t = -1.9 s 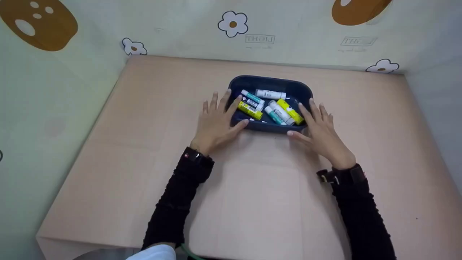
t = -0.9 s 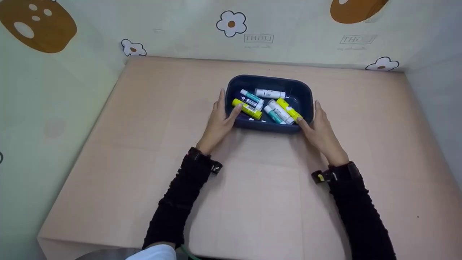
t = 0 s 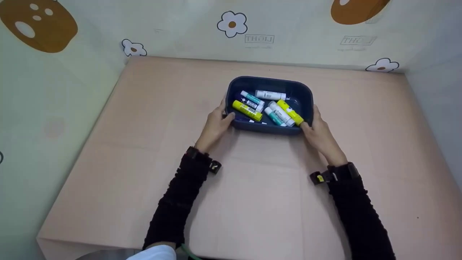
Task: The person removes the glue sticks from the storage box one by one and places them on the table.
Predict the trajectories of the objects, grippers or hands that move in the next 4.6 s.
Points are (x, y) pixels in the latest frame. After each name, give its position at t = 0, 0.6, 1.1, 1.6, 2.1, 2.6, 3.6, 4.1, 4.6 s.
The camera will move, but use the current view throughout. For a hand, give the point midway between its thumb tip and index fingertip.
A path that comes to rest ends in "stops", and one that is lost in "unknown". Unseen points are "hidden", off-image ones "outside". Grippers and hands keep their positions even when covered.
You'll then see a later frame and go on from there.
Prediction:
dark blue storage box: (269, 105) (269, 107) (269, 113) (269, 120) (269, 125) stops
yellow glue stick: (290, 113) (290, 113) (290, 113) (290, 113) (290, 113) (290, 113) (288, 122) (287, 124) (284, 125)
left hand: (226, 106) (225, 109) (225, 117) (222, 129) (221, 137) (225, 135) (225, 114) stops
right hand: (307, 115) (307, 117) (307, 125) (308, 132) (309, 138) (308, 138) (290, 136) (285, 137) (279, 137)

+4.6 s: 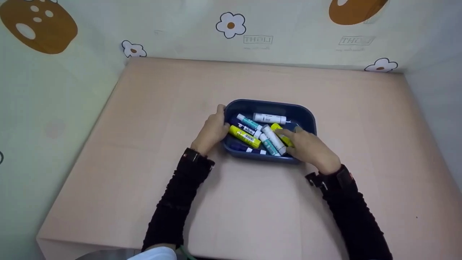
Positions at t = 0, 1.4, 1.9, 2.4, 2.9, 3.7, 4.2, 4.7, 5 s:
yellow glue stick: (283, 135) (337, 128) (335, 140) (333, 143) stops
right hand: (278, 142) (336, 113) (327, 127) (326, 131) (326, 129) (317, 117) (291, 127) (274, 139) (273, 140)

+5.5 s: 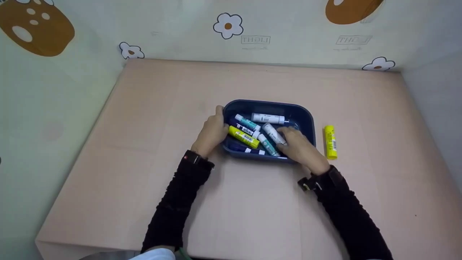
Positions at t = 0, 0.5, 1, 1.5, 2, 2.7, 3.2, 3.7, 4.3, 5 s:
white glue stick: (276, 136) (283, 127) (305, 119) (333, 123) (343, 134) (335, 142) stops
right hand: (274, 139) (283, 132) (306, 124) (331, 127) (341, 140) (338, 143) (336, 141) (332, 125) (288, 129) (264, 149)

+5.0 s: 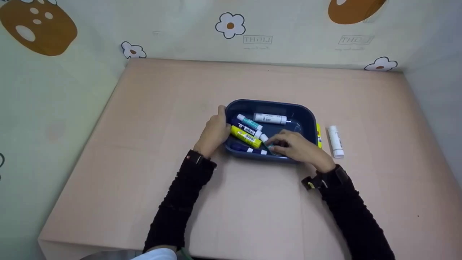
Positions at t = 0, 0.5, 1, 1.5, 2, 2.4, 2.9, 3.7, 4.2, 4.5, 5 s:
teal and white glue stick: (269, 144) (276, 142) (279, 140) (292, 128) (322, 118) (345, 127) (345, 139) (340, 140) stops
right hand: (266, 149) (271, 150) (275, 146) (288, 135) (318, 125) (339, 130) (340, 142) (338, 140) (331, 132) (315, 128) (287, 137)

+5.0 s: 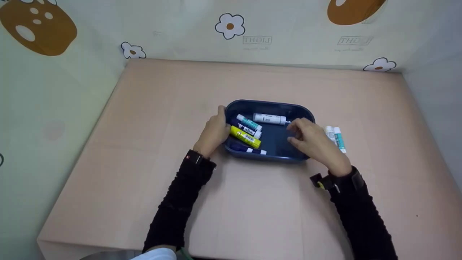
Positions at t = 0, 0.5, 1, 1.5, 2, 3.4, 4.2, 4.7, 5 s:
dark purple glue stick: (241, 147) (241, 147) (241, 147) (246, 148) (247, 149) (299, 125) (348, 119) (356, 125) (352, 128)
right hand: (286, 137) (262, 146) (259, 150) (260, 153) (258, 153) (302, 124) (353, 116) (356, 123) (353, 129)

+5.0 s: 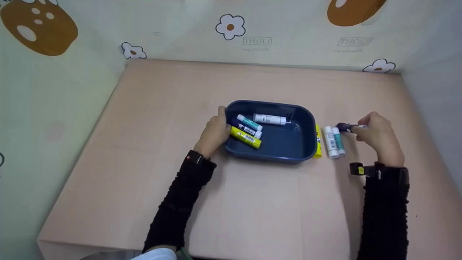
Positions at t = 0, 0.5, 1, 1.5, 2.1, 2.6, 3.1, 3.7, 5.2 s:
dark purple glue stick: (352, 129) (345, 142) stops
left hand: (224, 120) (225, 120) (224, 120) (224, 120) (225, 119) (225, 120) (224, 121) (222, 115) (237, 138)
right hand: (353, 130) (344, 143) (342, 140) (328, 119) (309, 122) stops

